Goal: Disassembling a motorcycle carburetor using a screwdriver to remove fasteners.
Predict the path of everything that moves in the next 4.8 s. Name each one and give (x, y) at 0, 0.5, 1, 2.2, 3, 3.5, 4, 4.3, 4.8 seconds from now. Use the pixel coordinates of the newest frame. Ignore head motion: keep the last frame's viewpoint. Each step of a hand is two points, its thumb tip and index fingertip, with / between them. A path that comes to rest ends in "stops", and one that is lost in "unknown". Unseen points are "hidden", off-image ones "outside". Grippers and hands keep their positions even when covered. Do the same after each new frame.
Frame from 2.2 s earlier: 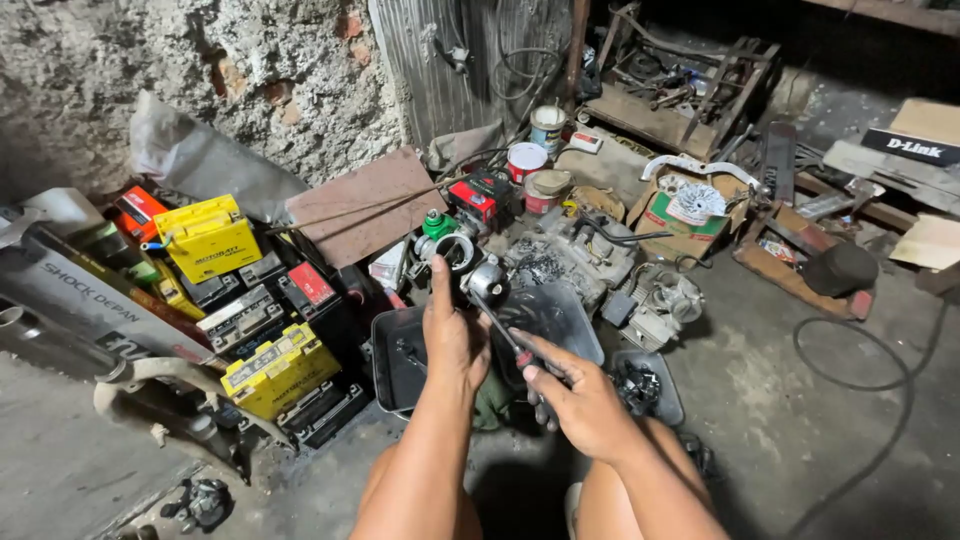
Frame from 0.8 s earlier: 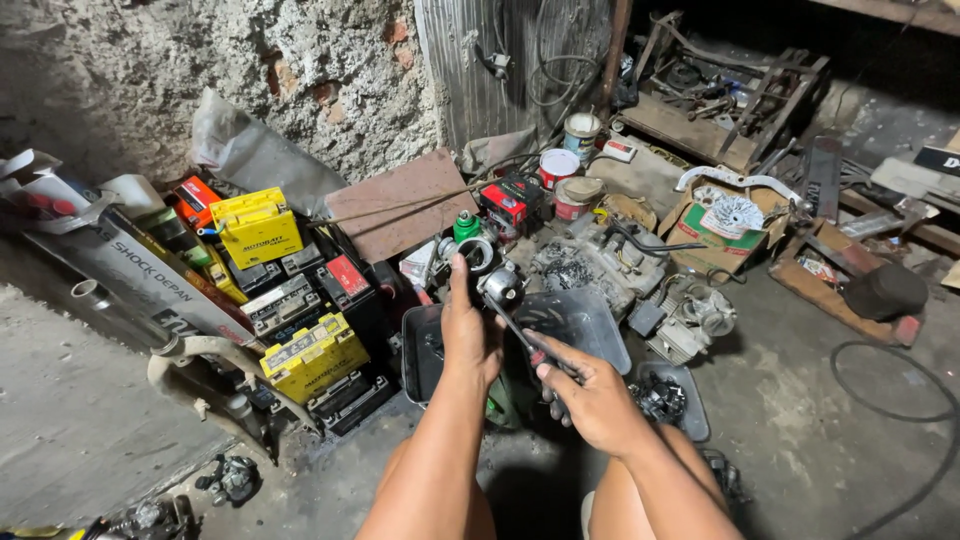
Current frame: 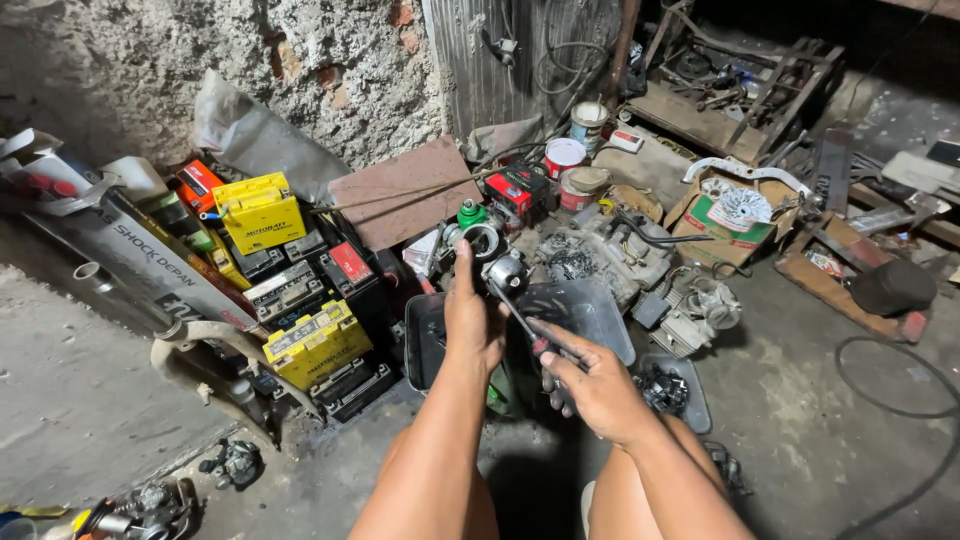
screwdriver with black and red handle: (540, 345) (532, 338) (542, 337) (541, 343) (544, 315) stops
left hand: (467, 243)/(487, 243) (464, 228)/(486, 239) (484, 247)/(492, 264) (478, 252)/(481, 256) (461, 246)/(466, 262) (462, 248)/(458, 260) stops
right hand: (543, 356)/(529, 321) (537, 347)/(525, 316) (546, 351)/(537, 319) (562, 356)/(561, 347) (597, 308)/(583, 319) (592, 314)/(582, 315) (595, 307)/(595, 303) (595, 308)/(592, 304) (574, 329)/(593, 299)

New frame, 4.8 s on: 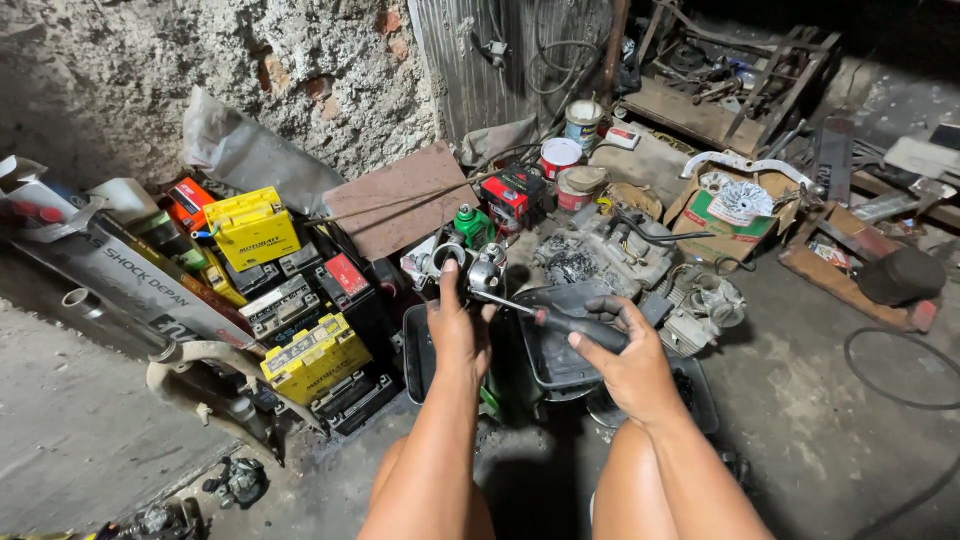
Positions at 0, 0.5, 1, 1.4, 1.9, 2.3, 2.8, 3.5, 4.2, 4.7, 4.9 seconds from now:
screwdriver with black and red handle: (543, 318) (543, 318) (563, 318) (595, 276) (609, 272) (605, 283) (603, 299) (595, 303) (609, 306) (611, 308) (603, 304)
carburetor with silver cap: (468, 272) (466, 271) (467, 276) (482, 284) (532, 294) (557, 297) (575, 310) (571, 332) (562, 329) stops
left hand: (451, 258)/(451, 276) (450, 260)/(450, 276) (456, 261)/(452, 279) (505, 278)/(475, 297) (557, 292)/(511, 288) (580, 318)/(532, 290) (585, 343)/(554, 293) (580, 355)/(560, 311) (580, 342)/(590, 330) (586, 352)/(587, 345) (589, 355)/(589, 344)
right hand: (573, 336)/(592, 305) (572, 340)/(596, 301) (603, 318)/(596, 321) (627, 299)/(613, 305) (615, 307)/(613, 299) (596, 285)/(594, 281) (603, 285)/(595, 290) (591, 296)/(587, 300) (606, 293)/(597, 298) (617, 295)/(607, 298) (608, 298)/(600, 300)

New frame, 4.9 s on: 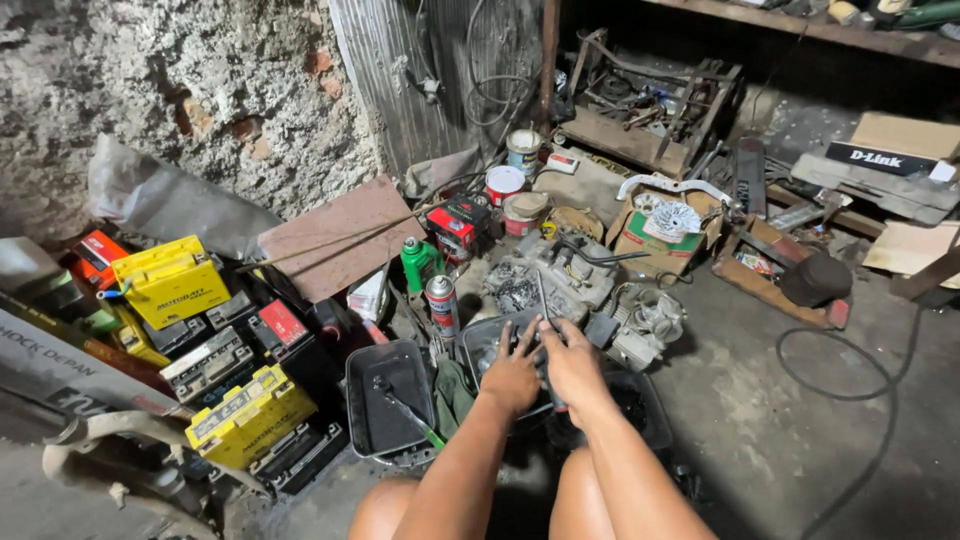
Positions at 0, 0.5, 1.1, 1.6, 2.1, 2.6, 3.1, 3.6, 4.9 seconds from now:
screwdriver with black and red handle: (547, 330) (541, 329) (537, 333) (551, 323) (643, 343) (672, 366) (666, 369) (647, 404) (623, 429)
carburetor with black cap: hidden hidden hidden hidden (636, 411) (636, 411) (636, 411) (636, 411) (599, 400)
left hand: (540, 381)/(541, 369) (536, 381)/(536, 376) (539, 383)/(542, 371) (534, 367)/(526, 326) (607, 336)/(603, 329) (629, 341)/(630, 335) (638, 358)/(638, 356) (618, 401)/(613, 402) (560, 416)/(563, 426)
right hand: (552, 323)/(545, 326) (548, 324)/(540, 329) (544, 325)/(539, 328) (554, 312)/(552, 307) (643, 321)/(642, 317) (671, 354)/(666, 354) (671, 354)/(663, 351) (629, 384)/(639, 385) (605, 432)/(623, 418)

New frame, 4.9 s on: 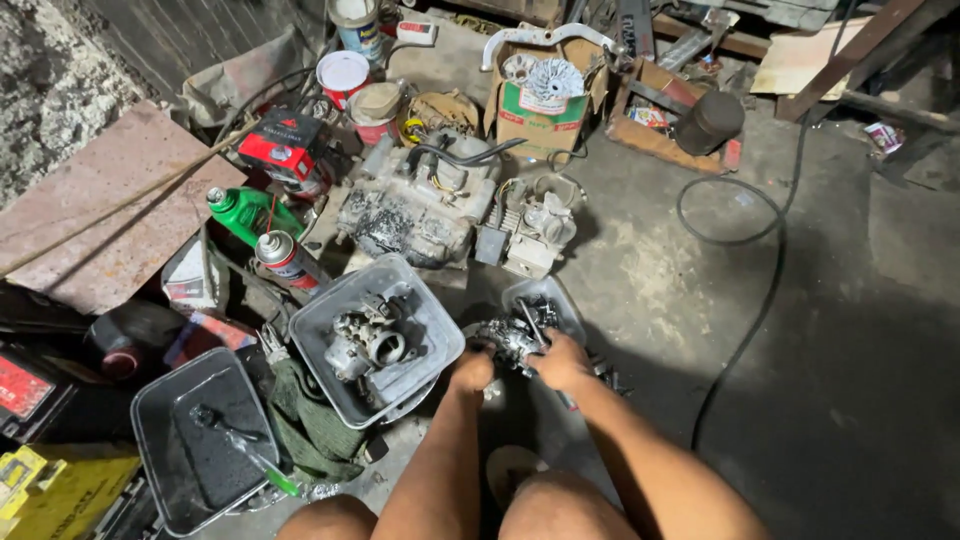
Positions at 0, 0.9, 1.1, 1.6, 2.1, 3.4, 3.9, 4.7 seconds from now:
screwdriver with black and red handle: (546, 349) (505, 298) (454, 283) (310, 341) (292, 358) (226, 353) (238, 458) (299, 391)
carburetor with black cap: (510, 342) (395, 376) (211, 450) outside outside outside outside hidden
left hand: (483, 344)/(490, 351) (423, 298)/(419, 303) (322, 287)/(314, 289) (64, 369)/(103, 357) (60, 373)/(95, 363) (167, 348)/(188, 344) (86, 379)/(98, 373) (20, 447)/(67, 407)
right hand: (527, 359)/(544, 336) (474, 307)/(505, 282) (416, 289)/(430, 279) (250, 355)/(273, 326) (224, 373)/(251, 340) (194, 377)/(196, 345) (181, 464)/(169, 451) (237, 400)/(240, 383)

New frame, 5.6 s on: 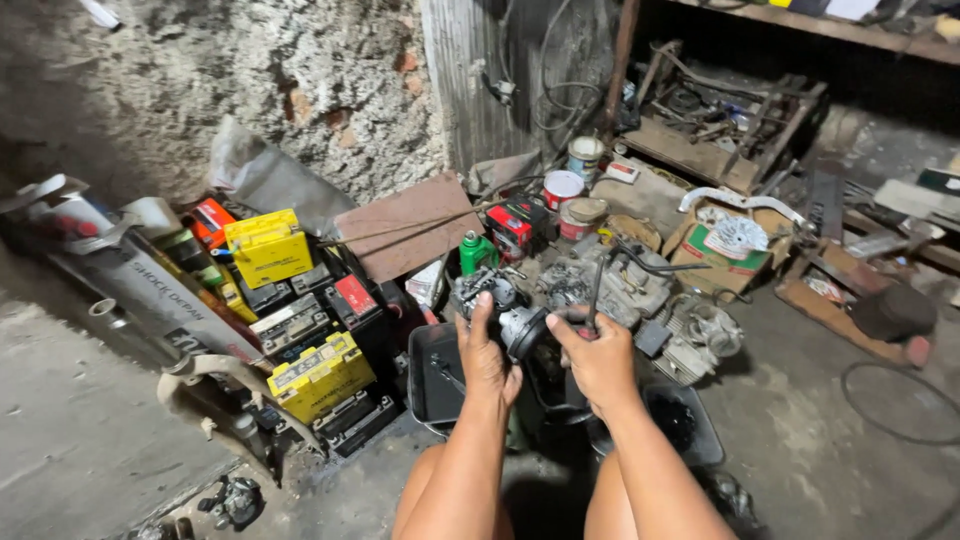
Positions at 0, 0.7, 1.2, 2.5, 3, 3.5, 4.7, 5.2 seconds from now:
screwdriver with black and red handle: (590, 324) (592, 331) (579, 328) (595, 337) (567, 317) (544, 355) stops
carburetor with black cap: (502, 309) (516, 314) (509, 312) (494, 321) (498, 311) (465, 302) (473, 303) (464, 304)
left hand: (485, 298)/(474, 293) (498, 302)/(478, 304) (487, 299)/(488, 311) (455, 307)/(484, 303) (471, 293)/(498, 290) (440, 290)/(448, 283) (445, 293)/(442, 290) (447, 288)/(431, 295)
right hand: (550, 322)/(557, 317) (559, 317)/(567, 323) (559, 333)/(545, 321) (622, 302)/(608, 300) (574, 318)/(573, 308) (550, 373)/(542, 340) (552, 377)/(542, 344) (557, 393)/(562, 367)

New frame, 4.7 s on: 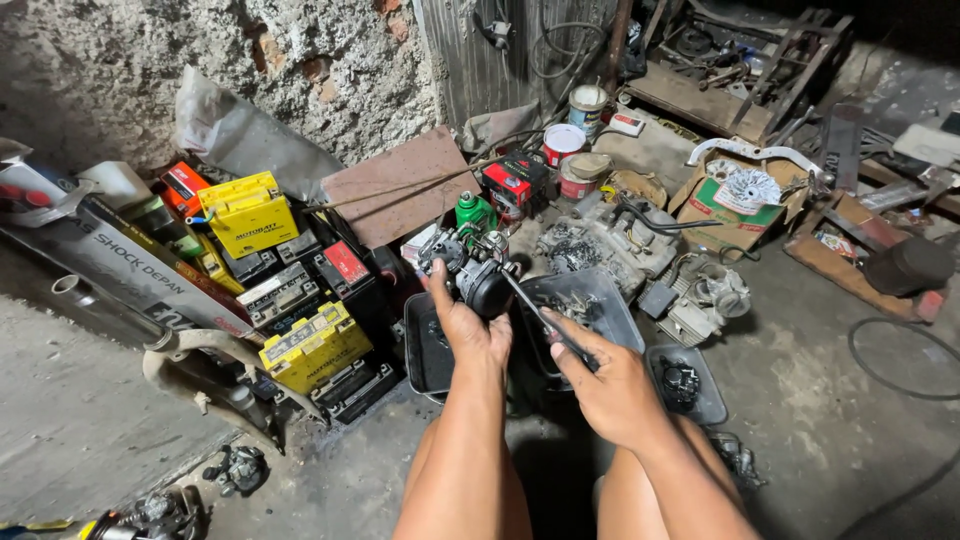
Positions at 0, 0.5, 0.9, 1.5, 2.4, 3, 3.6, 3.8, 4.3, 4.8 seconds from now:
screwdriver with black and red handle: (552, 330) (550, 330) (553, 333) (558, 335) (562, 343) (563, 349) (567, 358) (572, 362) (577, 365) (648, 330)
carburetor with black cap: (471, 270) (461, 271) (459, 269) (455, 268) (465, 268) (474, 267) (479, 268) (484, 268) (490, 267) (493, 269)
left hand: (441, 261)/(438, 257) (442, 256)/(426, 263) (440, 257)/(422, 260) (448, 258)/(417, 265) (464, 259)/(426, 265) (468, 261)/(432, 263) (476, 261)/(439, 260) (481, 263)/(447, 259) (478, 265)/(450, 259) (480, 259)/(485, 255)
right hand: (557, 348)/(546, 313) (562, 364)/(566, 337) (561, 355)/(573, 336) (567, 350)/(578, 355) (567, 349)/(580, 337) (562, 348)/(562, 353) (568, 349)/(561, 334) (560, 344)/(555, 333) (564, 342)/(552, 352) (645, 291)/(621, 298)

